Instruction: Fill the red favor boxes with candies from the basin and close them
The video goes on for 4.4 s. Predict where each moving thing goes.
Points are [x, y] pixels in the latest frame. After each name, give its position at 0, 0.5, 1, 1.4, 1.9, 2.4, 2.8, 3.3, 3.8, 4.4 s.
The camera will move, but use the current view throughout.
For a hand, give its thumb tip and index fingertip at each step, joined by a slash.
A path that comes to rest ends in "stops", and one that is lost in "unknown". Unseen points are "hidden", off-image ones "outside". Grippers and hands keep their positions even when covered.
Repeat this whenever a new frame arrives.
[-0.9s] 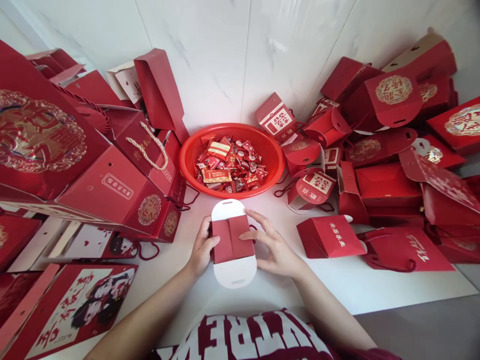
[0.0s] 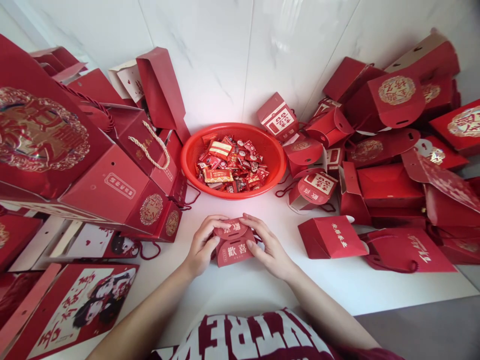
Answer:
small red favor box with double-happiness label and cords: [234, 242] [235, 241] [235, 242] [231, 241] [232, 238] [239, 238] [240, 228] [240, 220] [237, 226] [236, 235]
left hand: [219, 235]/[229, 230] [228, 240]/[229, 225] [227, 240]/[231, 224] [224, 233]/[228, 222] [218, 226]/[215, 216] [215, 223]/[204, 239] [197, 210]/[192, 222] [215, 222]/[213, 213] [230, 252]/[237, 232] [230, 252]/[233, 243]
right hand: [248, 243]/[241, 221] [246, 251]/[241, 223] [244, 258]/[237, 236] [249, 247]/[245, 221] [260, 225]/[260, 234] [271, 215]/[267, 223] [287, 210]/[283, 217] [271, 216]/[272, 210] [260, 234]/[245, 227] [255, 246]/[254, 230]

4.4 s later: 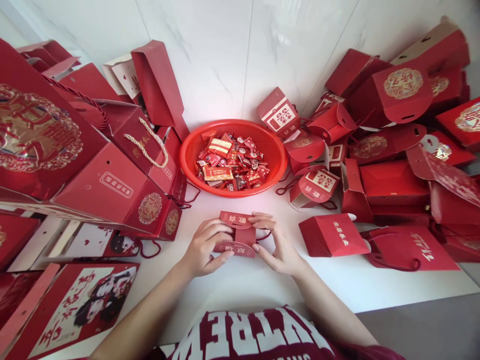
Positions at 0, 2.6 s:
right hand: [255, 245]/[253, 229] [258, 253]/[255, 260]

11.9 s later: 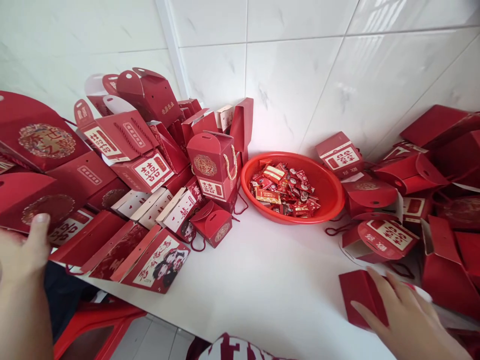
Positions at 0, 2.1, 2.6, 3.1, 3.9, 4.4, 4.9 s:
plain red box with small gold lettering: hidden [293, 249] [299, 247] [302, 247] [301, 247] [301, 249] hidden
red favor box with round gold emblem: [212, 224] [212, 224] [212, 224] [212, 224] [226, 246] [168, 220] [116, 196]

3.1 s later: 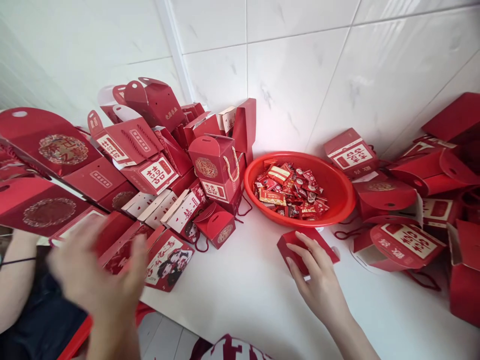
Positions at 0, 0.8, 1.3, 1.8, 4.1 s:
red favor box with round gold emblem: [215, 225] [226, 248] [174, 222] [124, 199] [133, 206]
left hand: [152, 239]/[108, 215] [224, 264]/[230, 229] unknown

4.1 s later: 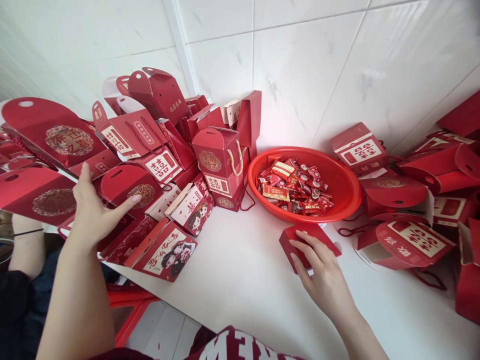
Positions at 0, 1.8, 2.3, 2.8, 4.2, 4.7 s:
plain red box with small gold lettering: [307, 248] [308, 246] [308, 245] [305, 248] [291, 254] [289, 249]
dark red gift box with gold rope handle: [218, 152] hidden [97, 161] [103, 168] [103, 168] hidden
right hand: [297, 255]/[292, 243] [295, 257]/[291, 242] [296, 256]/[291, 242] [298, 256]/[297, 238] [281, 281]/[280, 259] [312, 249]/[311, 241]

